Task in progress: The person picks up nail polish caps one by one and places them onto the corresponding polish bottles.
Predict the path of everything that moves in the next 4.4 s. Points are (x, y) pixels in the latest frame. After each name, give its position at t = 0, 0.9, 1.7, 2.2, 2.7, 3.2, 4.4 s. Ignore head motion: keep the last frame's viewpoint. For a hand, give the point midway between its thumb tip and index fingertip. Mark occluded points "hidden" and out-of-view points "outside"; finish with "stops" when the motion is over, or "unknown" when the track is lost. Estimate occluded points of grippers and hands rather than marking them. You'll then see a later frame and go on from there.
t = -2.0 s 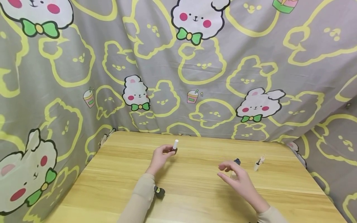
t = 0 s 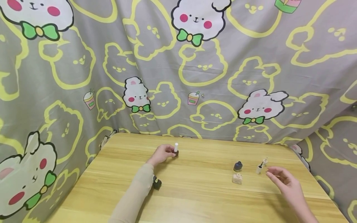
left hand: (175, 153) (175, 155) (172, 154) (175, 157) (189, 166) (202, 173) (226, 172)
right hand: (271, 173) (277, 171) (278, 168) (275, 165) (275, 163) (270, 162) (266, 162)

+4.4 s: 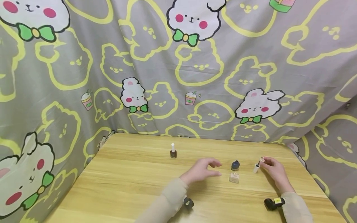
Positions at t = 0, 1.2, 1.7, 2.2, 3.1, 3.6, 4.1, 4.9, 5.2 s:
beige nail polish bottle: (234, 178) (234, 178) (234, 178) (235, 177) (234, 177) (228, 173) (221, 169) (210, 164) (208, 162)
white polish cap with beige brush: (262, 160) (268, 164) (270, 167) (270, 168) (267, 169) (261, 170) (250, 168) (233, 166) (228, 164)
left hand: (223, 171) (234, 175) (236, 177) (237, 179) (236, 179) (231, 175) (223, 172) (212, 167) (210, 165)
right hand: (263, 161) (269, 164) (272, 166) (273, 167) (269, 170) (262, 171) (250, 169) (233, 167) (228, 165)

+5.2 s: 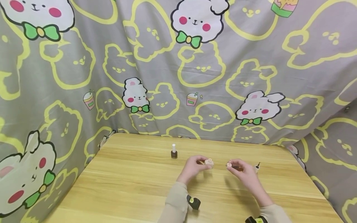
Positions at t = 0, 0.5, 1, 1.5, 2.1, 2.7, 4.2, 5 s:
beige nail polish bottle: (209, 163) (208, 162) (208, 161) (209, 161) (211, 161) (211, 162) (215, 165) (216, 166)
white polish cap with beige brush: (229, 165) (224, 161) (222, 160) (226, 160) (227, 160) (226, 161) (223, 164) (223, 165)
left hand: (211, 165) (210, 164) (210, 163) (211, 163) (214, 163) (214, 164) (219, 168) (220, 169)
right hand: (229, 166) (224, 161) (222, 162) (225, 161) (226, 161) (225, 162) (222, 166) (222, 166)

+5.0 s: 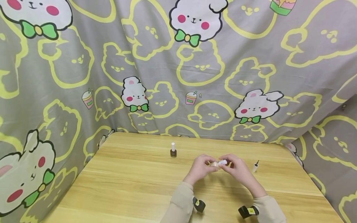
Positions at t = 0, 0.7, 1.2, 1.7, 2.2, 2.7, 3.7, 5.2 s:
right hand: (221, 164) (222, 156) (220, 158) (223, 160) (223, 158) (222, 155) (224, 159) (224, 158)

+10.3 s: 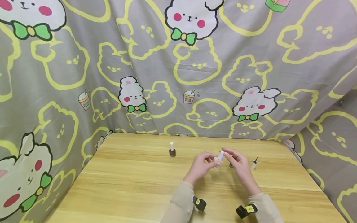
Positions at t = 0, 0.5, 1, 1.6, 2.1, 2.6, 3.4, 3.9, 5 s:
beige nail polish bottle: (218, 160) (216, 161) (218, 161) (220, 161) (219, 159) (218, 159) (219, 161) (219, 161) (207, 155)
white polish cap with beige brush: (221, 155) (221, 156) (223, 157) (225, 156) (223, 154) (222, 154) (224, 156) (223, 156) (210, 150)
left hand: (221, 162) (220, 162) (221, 164) (223, 164) (222, 162) (221, 160) (221, 164) (221, 164) (209, 155)

